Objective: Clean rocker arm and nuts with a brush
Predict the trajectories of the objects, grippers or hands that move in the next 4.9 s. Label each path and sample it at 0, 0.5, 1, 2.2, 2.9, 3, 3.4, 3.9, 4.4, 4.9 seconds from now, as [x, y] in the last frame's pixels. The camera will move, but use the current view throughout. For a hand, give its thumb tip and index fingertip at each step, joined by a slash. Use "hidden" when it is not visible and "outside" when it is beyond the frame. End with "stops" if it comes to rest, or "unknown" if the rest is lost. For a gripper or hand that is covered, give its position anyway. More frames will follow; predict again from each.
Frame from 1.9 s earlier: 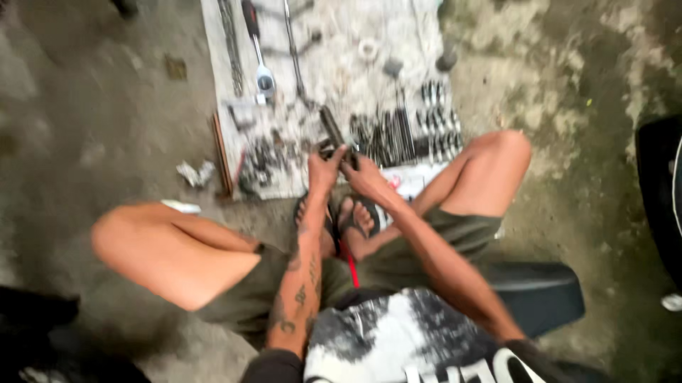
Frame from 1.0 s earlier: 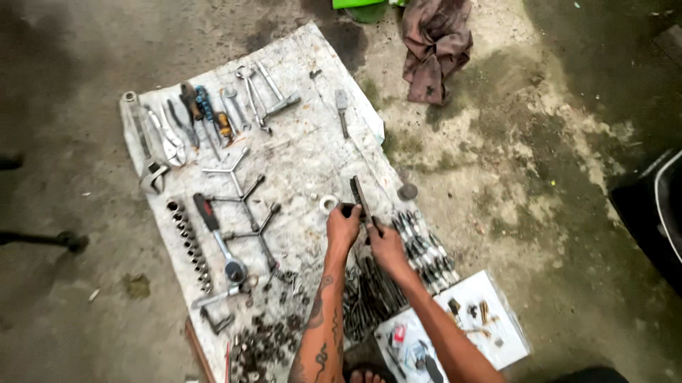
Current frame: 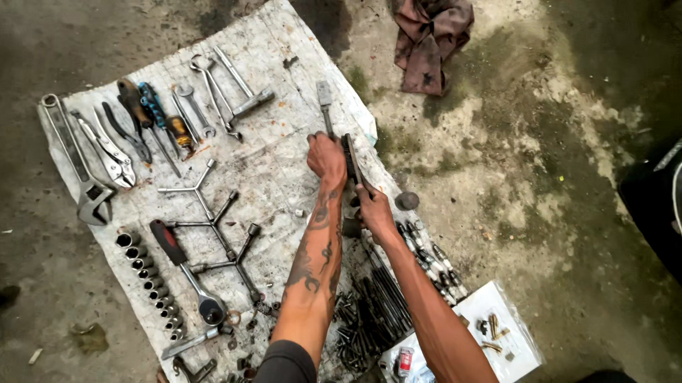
wire brush: [353, 165] [358, 173] [361, 162] [380, 274] outside outside outside outside outside outside
short metal rocker arm shaft: [328, 123] [330, 164] [329, 172] [331, 373] outside outside outside outside outside outside
left hand: [336, 138]/[327, 141] [340, 179]/[329, 178] [339, 182]/[332, 188] [333, 372]/[335, 362] outside outside outside outside/[309, 379] outside outside
right hand: [359, 186]/[359, 184] [365, 199]/[365, 195] [370, 188]/[371, 186] [401, 307]/[412, 314] outside outside outside outside/[332, 372] [329, 368]/[342, 355] outside

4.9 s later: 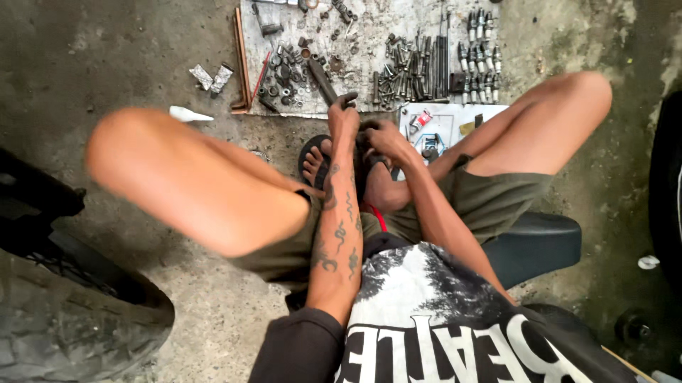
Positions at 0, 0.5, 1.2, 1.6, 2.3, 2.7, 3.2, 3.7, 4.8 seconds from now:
wire brush: [326, 87] [399, 69] [371, 70] [355, 80] [369, 71] [352, 78] [360, 77] [399, 78] [364, 76]
short metal rocker arm shaft: [347, 101] [328, 104] [323, 91] [329, 88] [327, 89] [329, 93] [334, 101] [366, 95] [339, 93]
left hand: [347, 109]/[354, 92] [333, 101]/[330, 98] [331, 86]/[329, 86] [337, 82]/[335, 87] [334, 87]/[333, 85] [337, 85]/[336, 87] [340, 96]/[340, 99] [376, 105]/[372, 105] [343, 87]/[343, 89]
right hand: [354, 136]/[350, 131] [379, 106]/[386, 103] [371, 96]/[375, 96] [359, 111]/[361, 110] [371, 98]/[369, 95] [356, 106]/[352, 110] [361, 102]/[357, 112] [394, 94]/[400, 98] [360, 105]/[369, 101]

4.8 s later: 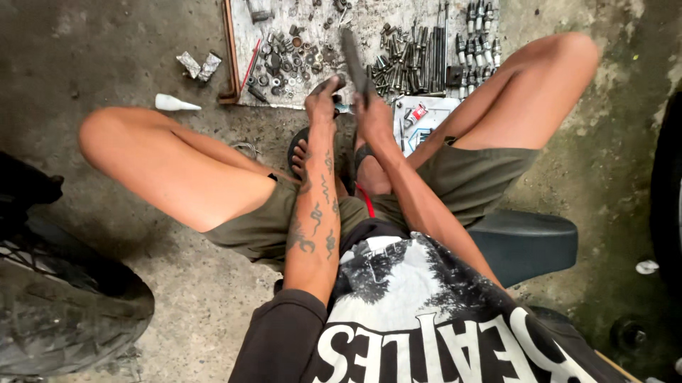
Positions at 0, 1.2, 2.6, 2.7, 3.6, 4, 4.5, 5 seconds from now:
wire brush: [356, 66] [344, 115] [356, 107] [357, 85] [338, 113] [341, 127] [357, 105] [377, 55]
short metal rocker arm shaft: [331, 84] [301, 89] [310, 92] [310, 94] [300, 97] [296, 97] [300, 93] [311, 95]
left hand: [336, 77]/[336, 80] [311, 83]/[307, 86] [321, 86]/[317, 89] [320, 88]/[317, 90] [310, 89]/[308, 92] [304, 88]/[305, 91] [309, 85]/[308, 89] [322, 88]/[319, 91]
right hand: [351, 96]/[361, 92] [348, 135]/[356, 131] [363, 131]/[371, 133] [359, 101]/[372, 110] [348, 126]/[349, 125] [345, 138]/[348, 135] [356, 125]/[368, 130] [372, 75]/[383, 80]

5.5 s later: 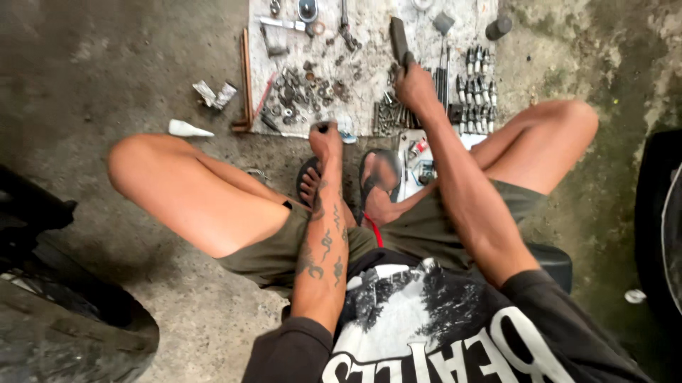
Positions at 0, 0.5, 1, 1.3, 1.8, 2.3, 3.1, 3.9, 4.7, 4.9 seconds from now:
wire brush: [402, 47] [387, 55] [378, 88] [387, 77] [390, 49] [382, 88] [371, 121] [370, 117] [375, 118] [352, 154]
short metal rocker arm shaft: [323, 128] [331, 121] [329, 112] [332, 112] [330, 115] [323, 119] [318, 124] [311, 127] [315, 128] [318, 130]
left hand: [334, 120]/[330, 124] [342, 116]/[338, 118] [339, 106]/[335, 108] [343, 108]/[340, 109] [340, 110]/[338, 112] [333, 115]/[332, 117] [327, 118]/[324, 120] [322, 121]/[319, 124] [323, 124]/[320, 125] [327, 125]/[323, 127]
right hand: [401, 68]/[402, 66] [387, 83]/[394, 78] [375, 113]/[382, 120] [374, 101]/[383, 95] [374, 76]/[385, 81] [376, 118]/[384, 124] [366, 148]/[374, 151] [366, 149]/[372, 150] [368, 150]/[376, 141] [356, 170]/[360, 162]

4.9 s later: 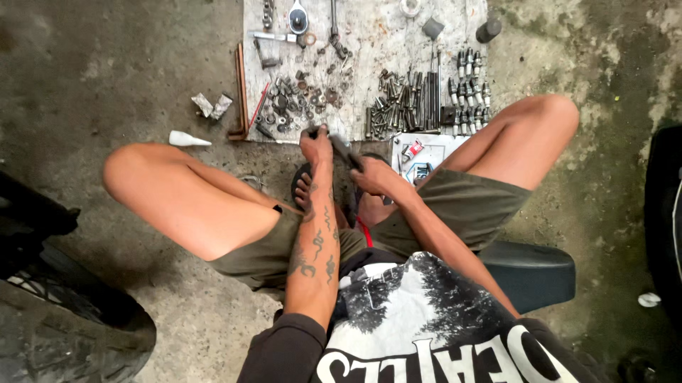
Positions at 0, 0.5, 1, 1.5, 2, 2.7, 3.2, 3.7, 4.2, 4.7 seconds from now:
wire brush: [345, 153] [347, 155] [354, 134] [352, 135] [355, 135] [348, 111] [348, 112] [360, 124] [378, 100] [368, 113]
short metal rocker arm shaft: [314, 132] [315, 135] [309, 137] [301, 136] [305, 134] [329, 124] [326, 118] [316, 128] [323, 129] [325, 130]
left hand: [322, 127]/[319, 129] [325, 129]/[322, 132] [315, 131]/[313, 133] [308, 129]/[305, 132] [314, 128]/[311, 132] [335, 119]/[335, 122] [335, 115]/[334, 114] [321, 122]/[324, 125] [324, 124]/[329, 129] [328, 126]/[331, 129]
right hand: [349, 168]/[354, 161] [349, 175]/[360, 167] [366, 147]/[365, 156] [353, 156]/[361, 152] [349, 162]/[359, 156] [345, 144]/[352, 139] [348, 146]/[349, 151] [353, 149]/[363, 142] [366, 121]/[377, 129] [361, 136]/[373, 121]

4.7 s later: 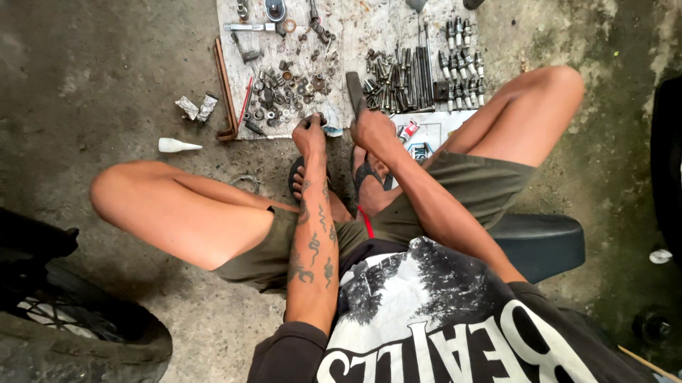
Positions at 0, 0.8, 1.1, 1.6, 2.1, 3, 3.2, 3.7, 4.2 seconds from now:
wire brush: [357, 98] [369, 113] [387, 92] [377, 95] [359, 143] [381, 102] [380, 102] [350, 102] [347, 104]
short metal rocker arm shaft: [314, 120] [356, 120] [356, 120] [357, 112] [307, 109] [356, 98] [356, 98] hidden hidden
small metal nut: hidden hidden hidden hidden hidden hidden [344, 101] [325, 110] [328, 118]
left hand: [317, 115]/[321, 119] [322, 119]/[326, 121] [343, 120]/[345, 122] [368, 128]/[355, 129] [319, 113]/[317, 120] [356, 110]/[348, 112] [356, 110]/[350, 116] [322, 107]/[321, 105] [331, 110]/[330, 109]
right hand: [351, 123]/[363, 106] [364, 143]/[376, 127] [391, 121]/[396, 109] [377, 120]/[387, 108] [360, 161]/[374, 167] [383, 126]/[389, 112] [380, 125]/[387, 110] [356, 131]/[361, 118] [347, 132]/[353, 112]

